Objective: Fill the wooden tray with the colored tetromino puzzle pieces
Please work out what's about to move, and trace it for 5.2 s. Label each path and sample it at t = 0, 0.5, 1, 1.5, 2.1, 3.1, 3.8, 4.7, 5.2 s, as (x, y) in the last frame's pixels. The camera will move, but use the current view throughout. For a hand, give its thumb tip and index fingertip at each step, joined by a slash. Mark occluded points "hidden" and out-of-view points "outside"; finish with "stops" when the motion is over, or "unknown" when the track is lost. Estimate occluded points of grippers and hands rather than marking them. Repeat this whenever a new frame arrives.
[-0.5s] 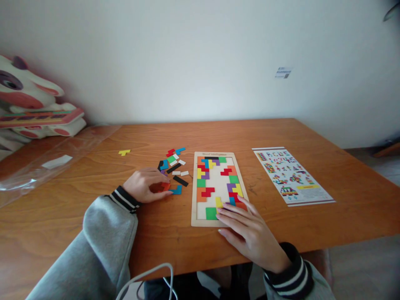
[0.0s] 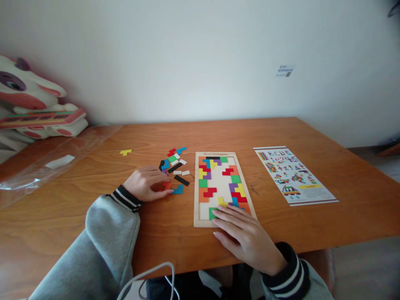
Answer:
blue L-shaped puzzle piece: (179, 191) (179, 191) (179, 191) (184, 196) (207, 221) (205, 215) stops
left hand: (170, 190)/(171, 183) (171, 191)/(170, 182) (175, 193)/(178, 187) (183, 199)/(186, 196) (202, 222)/(205, 205) (201, 204)/(204, 204) (200, 212)/(209, 209) (167, 167)/(169, 157) (171, 168)/(166, 160)
right hand: (219, 230)/(212, 223) (219, 232)/(210, 221) (223, 228)/(215, 216) (225, 223)/(218, 209) (209, 224)/(202, 215) (206, 222)/(204, 214) (213, 216)/(209, 207) (214, 218)/(208, 210) (220, 217)/(213, 210)

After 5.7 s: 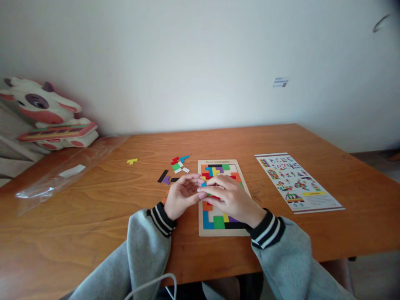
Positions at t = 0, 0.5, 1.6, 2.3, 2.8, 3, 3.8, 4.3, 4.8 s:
blue puzzle piece: (206, 166) (240, 159) (234, 168) stops
left hand: (203, 196)/(199, 178) (206, 193)/(209, 192) (209, 203)/(214, 202) (209, 203)/(215, 203) (209, 204)/(215, 203) (210, 204)/(215, 204) (185, 204)/(184, 171) (186, 193)/(184, 172) (151, 167)/(140, 160)
right hand: (203, 197)/(199, 193) (241, 155)/(239, 152) (233, 163)/(233, 164) (228, 174)/(232, 164) (232, 172)/(234, 165) (233, 172)/(234, 165) (239, 168)/(235, 164) stops

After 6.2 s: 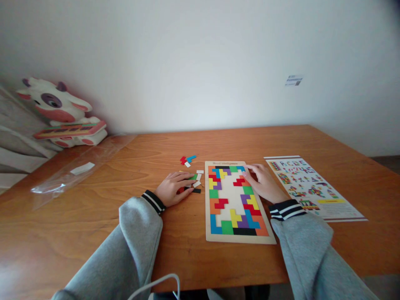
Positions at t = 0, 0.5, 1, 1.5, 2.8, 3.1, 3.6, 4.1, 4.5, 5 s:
left hand: (191, 189)/(196, 183) (193, 192)/(196, 186) (195, 196)/(201, 192) (196, 194)/(199, 186) (167, 188)/(178, 178) (174, 186)/(180, 178) (184, 183)/(188, 175) (184, 182)/(187, 175) (184, 181)/(188, 174) (183, 181)/(184, 180)

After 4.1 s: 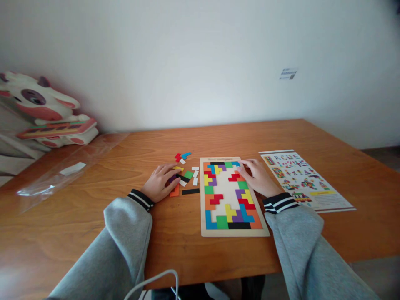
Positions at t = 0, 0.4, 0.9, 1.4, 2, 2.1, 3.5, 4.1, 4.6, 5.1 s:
purple puzzle piece: (173, 178) (173, 178) (173, 178) (173, 178) (173, 178) (173, 178) (173, 178) (169, 182) (174, 183) (213, 208)
left hand: (179, 179)/(182, 172) (179, 179)/(183, 171) (178, 178)/(179, 177) (178, 178)/(182, 175) (183, 188)/(186, 180) (184, 191)/(186, 181) (165, 180)/(166, 177) (168, 185)/(171, 180) (173, 187)/(175, 179) (209, 216)/(211, 207)

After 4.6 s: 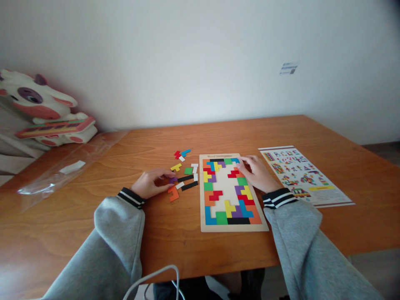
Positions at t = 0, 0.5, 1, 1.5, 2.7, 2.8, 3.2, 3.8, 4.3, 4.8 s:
purple puzzle piece: (173, 180) (211, 203) (214, 199) (217, 211) (218, 215) stops
left hand: (173, 185)/(175, 176) (208, 212)/(210, 203) (213, 209)/(214, 199) (216, 222)/(217, 210) (213, 223)/(217, 217) (212, 224)/(217, 218) (213, 226)/(219, 219) (214, 226)/(219, 220) (176, 200)/(180, 183) (178, 174)/(179, 164)
right hand: (238, 165)/(237, 160) (238, 165)/(238, 160) (237, 181)/(231, 178) (224, 212)/(219, 212) (231, 206)/(224, 204) (232, 203)/(226, 202) (233, 203)/(228, 203) (232, 203)/(226, 205) (233, 202)/(228, 203) (238, 197)/(233, 195)

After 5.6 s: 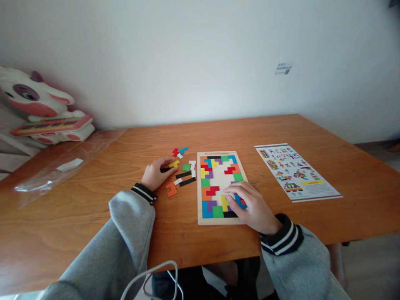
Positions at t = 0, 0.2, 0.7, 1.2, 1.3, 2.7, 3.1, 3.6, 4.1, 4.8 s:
yellow T-shaped puzzle piece: (174, 163) (174, 164) (175, 162) (217, 197) stops
left hand: (178, 168)/(174, 161) (178, 167)/(175, 164) (173, 166)/(175, 160) (213, 200)/(221, 201) (216, 202)/(222, 201) (204, 199)/(216, 198) (205, 199)/(216, 199) (204, 195)/(214, 193) (193, 179)/(192, 166) (190, 168)/(192, 157)
right hand: (229, 196)/(224, 194) (229, 197)/(224, 194) (231, 193)/(227, 191) (224, 204)/(219, 197) (225, 203)/(220, 200) (222, 208)/(215, 205) (222, 208)/(215, 205) (223, 204)/(216, 192) (224, 201)/(218, 188) (225, 202)/(220, 187)

